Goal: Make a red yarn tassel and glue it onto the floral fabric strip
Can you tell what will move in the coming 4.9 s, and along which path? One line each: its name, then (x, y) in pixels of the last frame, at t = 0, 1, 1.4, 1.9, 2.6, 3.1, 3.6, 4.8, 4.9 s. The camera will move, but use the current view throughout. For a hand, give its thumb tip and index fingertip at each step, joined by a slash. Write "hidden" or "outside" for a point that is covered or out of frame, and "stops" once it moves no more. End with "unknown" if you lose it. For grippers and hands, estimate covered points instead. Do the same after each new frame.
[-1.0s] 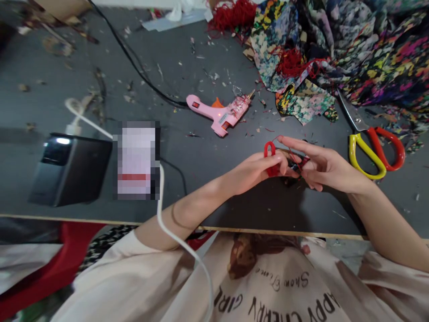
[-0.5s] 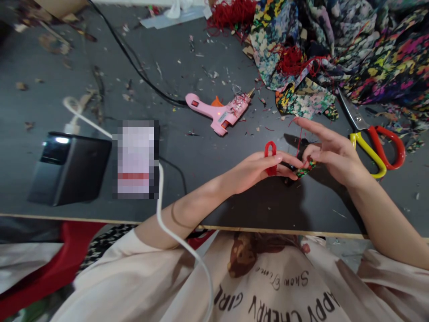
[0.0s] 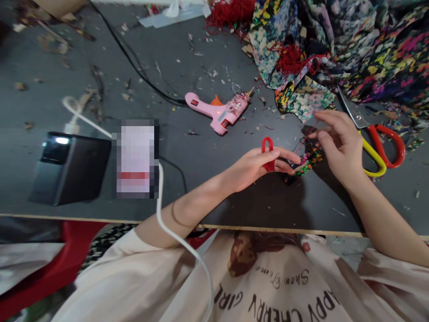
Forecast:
red yarn bundle: (268, 154) (267, 154) (278, 179) (278, 178) (277, 177) (278, 178) (278, 177) (293, 170) (290, 169)
left hand: (285, 150)/(298, 161) (284, 149)/(295, 160) (298, 181)/(300, 200) (297, 181)/(300, 200) (296, 180)/(299, 200) (297, 184)/(299, 205) (296, 181)/(298, 203) (290, 172)/(298, 166) (292, 177)/(294, 165)
right hand: (319, 132)/(311, 117) (296, 156)/(294, 159) (298, 157)/(298, 164) (295, 167)/(292, 171) (292, 170)/(273, 157) (288, 167)/(286, 173) (296, 156)/(299, 162) (315, 159)/(321, 166) (311, 162)/(317, 167)

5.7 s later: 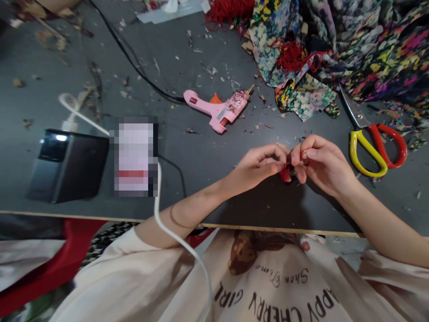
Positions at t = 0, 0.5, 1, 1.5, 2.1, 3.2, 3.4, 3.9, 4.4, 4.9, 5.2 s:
red yarn bundle: (286, 172) (287, 168) (295, 164) (303, 166) (319, 170) (287, 155) (291, 152) (311, 132) (279, 169) (275, 169) (279, 169)
left hand: (290, 163)/(281, 168) (294, 162)/(297, 171) (292, 161)/(303, 169) (300, 182)/(294, 186) (282, 167)/(291, 136) (296, 158)/(286, 173) (295, 162)/(287, 175) (296, 193)/(286, 207) (270, 141)/(277, 160) (269, 144)/(283, 154) (283, 168)/(286, 164)
right hand: (301, 153)/(306, 157) (313, 143)/(321, 147) (327, 131)/(331, 144) (331, 136)/(338, 150) (314, 167)/(323, 181) (305, 110)/(316, 114) (316, 101)/(326, 107) (336, 90)/(350, 101) (277, 154)/(287, 165) (278, 157)/(295, 171) (276, 159)/(296, 169)

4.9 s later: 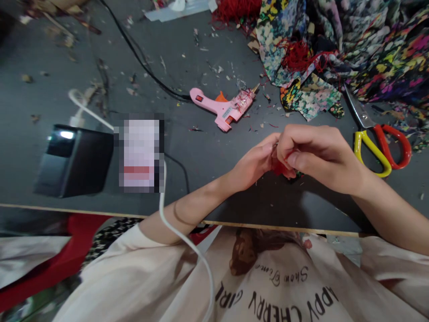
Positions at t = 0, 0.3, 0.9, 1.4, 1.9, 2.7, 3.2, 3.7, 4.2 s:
red yarn bundle: (282, 167) (286, 167) (293, 153) (287, 153) (286, 157) (283, 158) (274, 161) stops
left hand: (275, 142)/(288, 152) (290, 166)/(292, 163) (297, 154)/(293, 157) (291, 153)/(291, 157) (292, 153)/(289, 158) (291, 152)/(287, 157) (295, 161)/(288, 165) (294, 161)/(287, 166) (292, 162)/(286, 166)
right hand: (285, 155)/(303, 168) (284, 156)/(304, 166) (302, 139)/(307, 150) (321, 136)/(320, 132) (296, 157)/(292, 157) (300, 158)/(300, 160) (293, 156)/(296, 154) (291, 160)/(293, 152) (291, 163)/(292, 158)

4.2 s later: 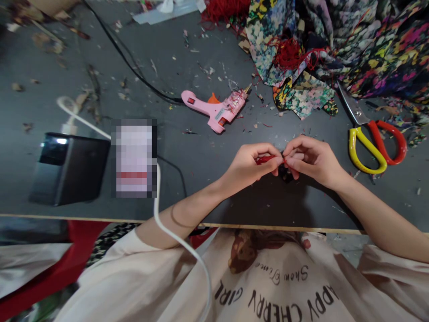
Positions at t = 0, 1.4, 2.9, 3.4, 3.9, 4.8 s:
left hand: (286, 161)/(281, 165) (287, 162)/(284, 167) (281, 161)/(278, 166) (279, 161)/(279, 163) (280, 158)/(280, 161) (280, 148)/(283, 157)
right hand: (285, 162)/(286, 157) (284, 161)/(289, 160) (281, 161)/(281, 155) (284, 152)/(285, 152) (283, 156)/(284, 152) (289, 157)/(285, 162)

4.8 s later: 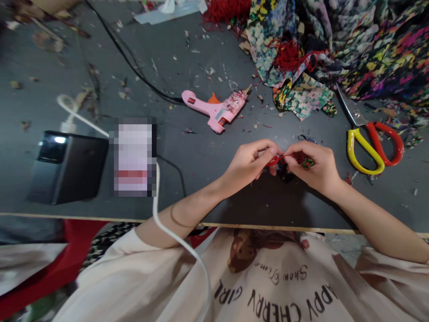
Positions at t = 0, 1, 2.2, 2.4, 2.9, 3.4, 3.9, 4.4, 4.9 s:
red yarn bundle: (273, 162) (277, 167) (276, 160) (274, 159) (266, 156) (266, 154) (287, 146) (297, 149) (293, 152)
left hand: (279, 148)/(282, 157) (284, 159)/(278, 164) (282, 155)/(278, 158) (280, 151)/(276, 154) (269, 139)/(263, 147) (265, 140)/(260, 148) (274, 147)/(272, 153) (275, 158)/(274, 165) (277, 160)/(270, 172)
right hand: (288, 157)/(284, 162) (285, 161)/(282, 167) (288, 158)/(286, 166) (287, 159)/(285, 167) (286, 155)/(281, 157) (292, 148)/(291, 152) (308, 130)/(311, 137) (315, 119)/(325, 131) (309, 131)/(312, 139)

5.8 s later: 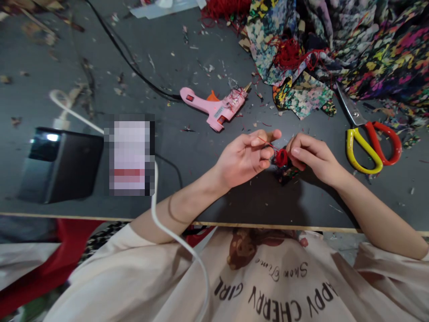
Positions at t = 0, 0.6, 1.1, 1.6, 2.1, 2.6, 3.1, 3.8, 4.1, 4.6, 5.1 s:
red yarn bundle: (282, 157) (278, 159) (277, 153) (284, 143) (275, 154) (275, 156) (276, 157) (280, 154) (281, 154) stops
left hand: (264, 140)/(250, 148) (267, 137)/(246, 147) (259, 135)/(242, 146) (256, 129)/(251, 140) (264, 123)/(257, 137) (265, 131)/(263, 140) (268, 136)/(266, 143) (268, 143)/(266, 141) (277, 156)/(284, 146) (273, 152)/(276, 153) (272, 153)/(276, 155)
right hand: (288, 149)/(296, 161) (283, 153)/(290, 165) (290, 148)/(292, 160) (316, 141)/(318, 149) (293, 163)/(297, 171) (288, 158)/(284, 149) (283, 156)/(282, 157) (291, 152)/(287, 156) (289, 154)/(285, 159) (290, 152)/(285, 155) (292, 149)/(288, 153)

